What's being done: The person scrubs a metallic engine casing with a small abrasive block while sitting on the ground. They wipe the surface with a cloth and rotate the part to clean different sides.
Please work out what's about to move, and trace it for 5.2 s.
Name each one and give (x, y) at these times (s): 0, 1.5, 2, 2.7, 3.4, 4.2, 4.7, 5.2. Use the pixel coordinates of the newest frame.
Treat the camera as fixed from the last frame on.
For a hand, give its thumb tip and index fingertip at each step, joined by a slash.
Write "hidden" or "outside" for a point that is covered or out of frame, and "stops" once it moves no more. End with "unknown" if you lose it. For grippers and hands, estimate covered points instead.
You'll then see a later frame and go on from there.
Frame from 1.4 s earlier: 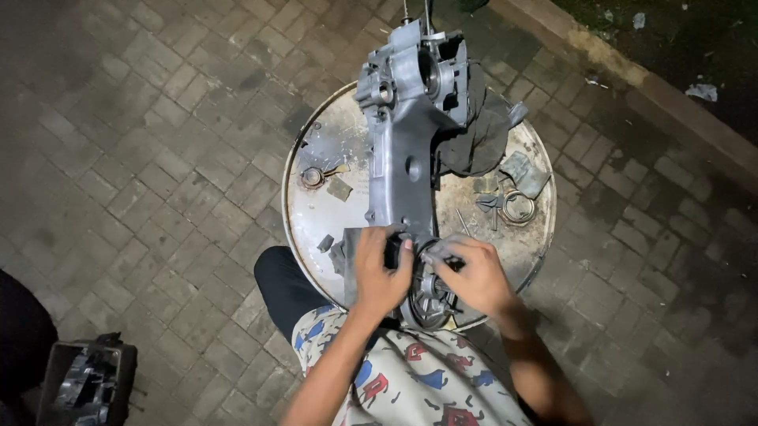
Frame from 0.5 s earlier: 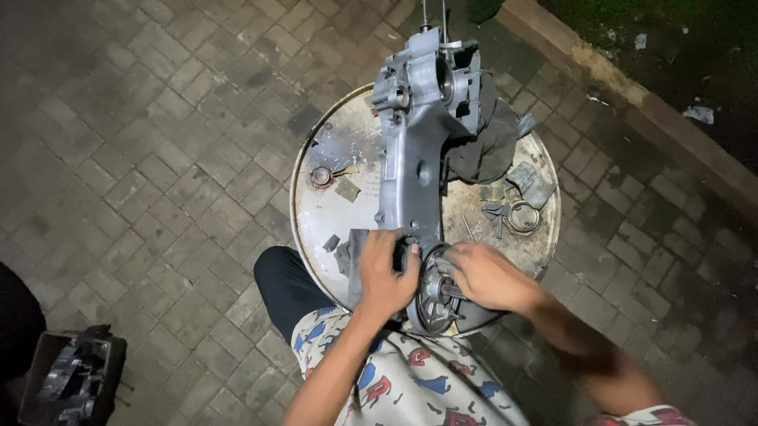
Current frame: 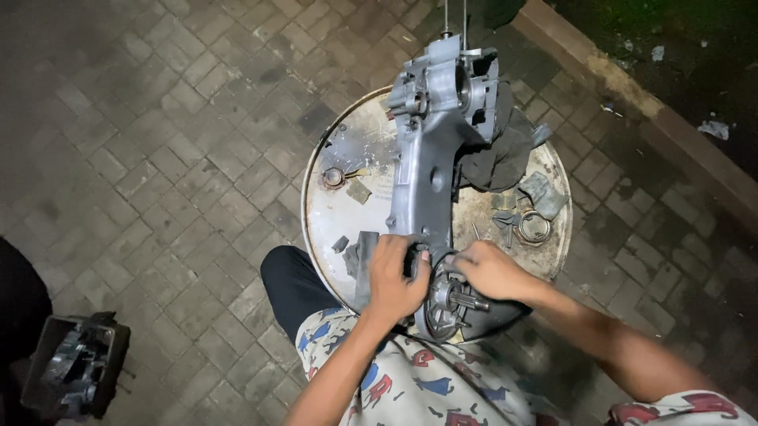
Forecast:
small grey sandpaper piece: (449, 260) (457, 261) (454, 263) (473, 251) (450, 267) (458, 263) (452, 265) (444, 274)
left hand: (424, 250)/(423, 242) (421, 250)/(422, 241) (422, 250)/(422, 241) (422, 253)/(423, 244) (423, 252)/(423, 244) (425, 255)/(426, 247) (441, 295)/(442, 278) (440, 289)/(443, 278)
right hand: (455, 267)/(465, 281) (457, 267)/(459, 280) (461, 267)/(457, 273) (477, 257)/(471, 269) (459, 275)/(448, 270) (465, 269)/(457, 259) (470, 273)/(469, 262) (454, 286)/(459, 270)

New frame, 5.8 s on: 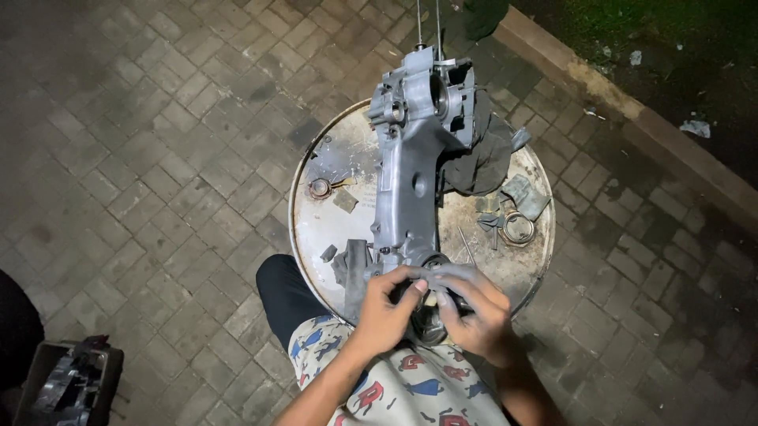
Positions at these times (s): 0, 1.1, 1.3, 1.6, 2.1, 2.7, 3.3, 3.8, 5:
left hand: (420, 288)/(430, 281) (419, 271)/(413, 252) (417, 273)/(411, 255) stops
right hand: (440, 297)/(437, 279) (443, 276)/(437, 266) (447, 275)/(439, 268) (443, 271)/(438, 270) (444, 272)/(437, 271) (445, 274)/(438, 272) (439, 280)/(437, 280) stops

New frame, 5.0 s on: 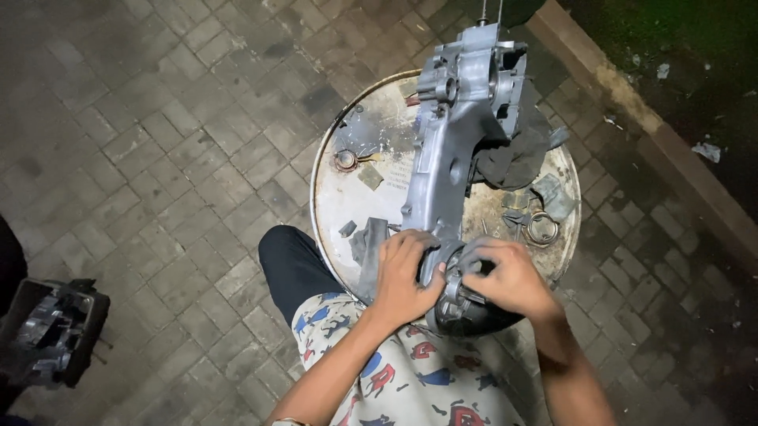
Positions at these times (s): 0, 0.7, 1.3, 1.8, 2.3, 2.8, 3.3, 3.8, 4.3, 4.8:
small grey sandpaper piece: (465, 266) (468, 257) (470, 273) (506, 273) (448, 301) (461, 286) (458, 275) (469, 284) (452, 289) (457, 303)
right hand: (460, 274)/(463, 273) (476, 264)/(464, 259) (469, 284)/(460, 262) (500, 279)/(496, 262) (450, 315)/(444, 298) (462, 300)/(455, 289) (469, 294)/(453, 281) (476, 293)/(470, 289) (456, 299)/(448, 292) (462, 311)/(452, 302)

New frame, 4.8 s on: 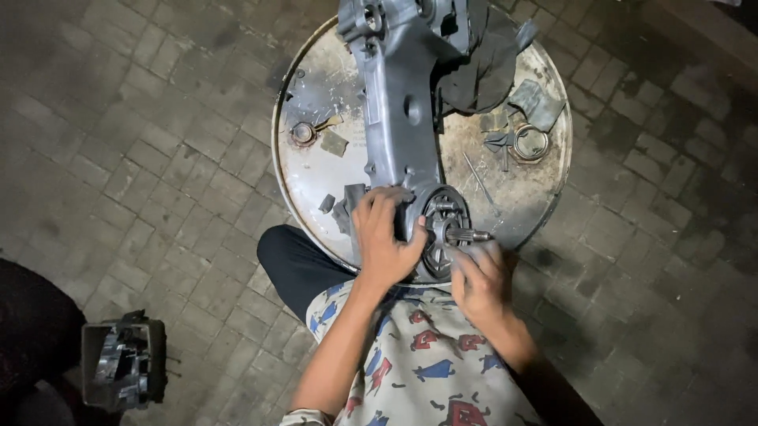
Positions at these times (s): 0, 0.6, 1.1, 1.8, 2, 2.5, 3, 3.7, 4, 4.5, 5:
grey metal engine casing: (400, 111) (410, 114) (411, 114) (416, 115) (414, 113) (420, 107) (418, 97) (422, 97) (427, 103) stops
small grey sandpaper piece: (450, 251) (465, 250) (469, 255) (532, 166) (522, 130) (540, 137) (529, 157) (513, 188) (466, 234) (457, 233) (455, 216)
dark folded abrasive piece: (497, 141) (497, 141) (497, 141) (497, 141) (497, 141) (524, 139) (469, 154) stops
left hand: (423, 217)/(412, 198) (427, 219)/(418, 201) (429, 217)/(420, 202) (434, 221)/(420, 207) (432, 223)/(420, 210) (432, 220)/(423, 205) (431, 212)/(423, 207) (437, 218)/(421, 215) (439, 216)/(422, 222) (429, 219)/(418, 217) (432, 219)/(420, 220)
right hand: (457, 257)/(444, 252) (470, 251)/(458, 247) (470, 254)/(457, 250) (518, 173)/(527, 156) (515, 144)/(517, 132) (528, 142)/(529, 130) (506, 127)/(521, 117) (496, 196)/(500, 184) (466, 245)/(469, 231) (462, 245)/(457, 224) (454, 226)/(456, 213)

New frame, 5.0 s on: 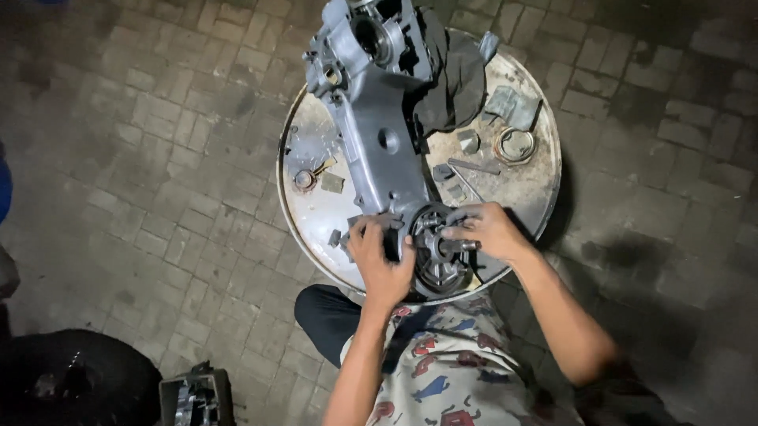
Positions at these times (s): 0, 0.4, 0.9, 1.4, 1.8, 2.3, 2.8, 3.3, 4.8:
small grey sandpaper piece: (448, 226) (450, 227) (445, 226) (448, 234) (440, 227) (439, 230) (464, 195) (441, 243) (453, 259)
left hand: (408, 234)/(398, 237) (408, 226)/(400, 231) (409, 230)/(399, 224) (406, 227)/(397, 225) (405, 228)/(398, 224) (407, 229)/(397, 222) (407, 227)/(399, 218) (410, 224)/(400, 224) (417, 235)/(402, 214)
right hand: (447, 236)/(448, 224) (451, 236)/(450, 227) (445, 238)/(443, 226) (450, 244)/(447, 236) (441, 238)/(438, 227) (441, 239)/(436, 227) (463, 206)/(459, 199) (441, 246)/(440, 240) (456, 278)/(449, 251)

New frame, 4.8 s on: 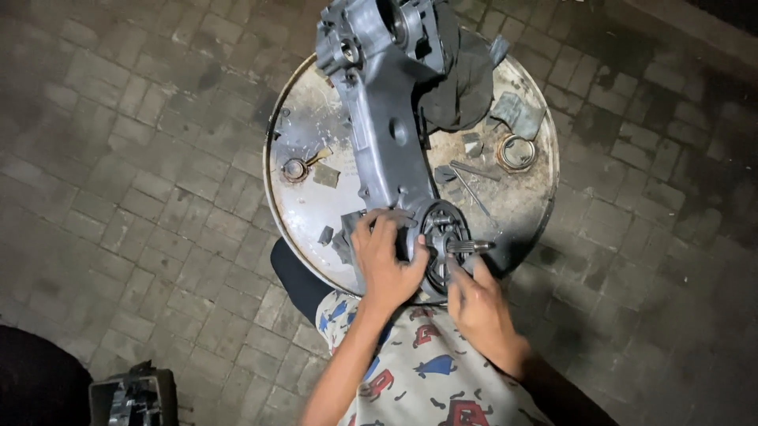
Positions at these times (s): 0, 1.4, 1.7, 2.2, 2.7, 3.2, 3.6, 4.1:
small grey sandpaper piece: (451, 267) (459, 251) (431, 235) (440, 258) (435, 261) (440, 276) (417, 281) (416, 277)
left hand: (422, 242)/(408, 220) (417, 235)/(410, 229) (417, 234)/(408, 229) (416, 235)/(407, 228) (415, 234)/(408, 229) (415, 233)/(408, 227) (395, 232)/(408, 225) (382, 244)/(407, 235)
right hand: (453, 287)/(447, 259) (462, 255)/(457, 263) (437, 252)/(435, 250) (443, 266)/(446, 272) (439, 273)/(441, 270) (449, 287)/(444, 286) (430, 294)/(416, 287) (432, 274)/(428, 278)

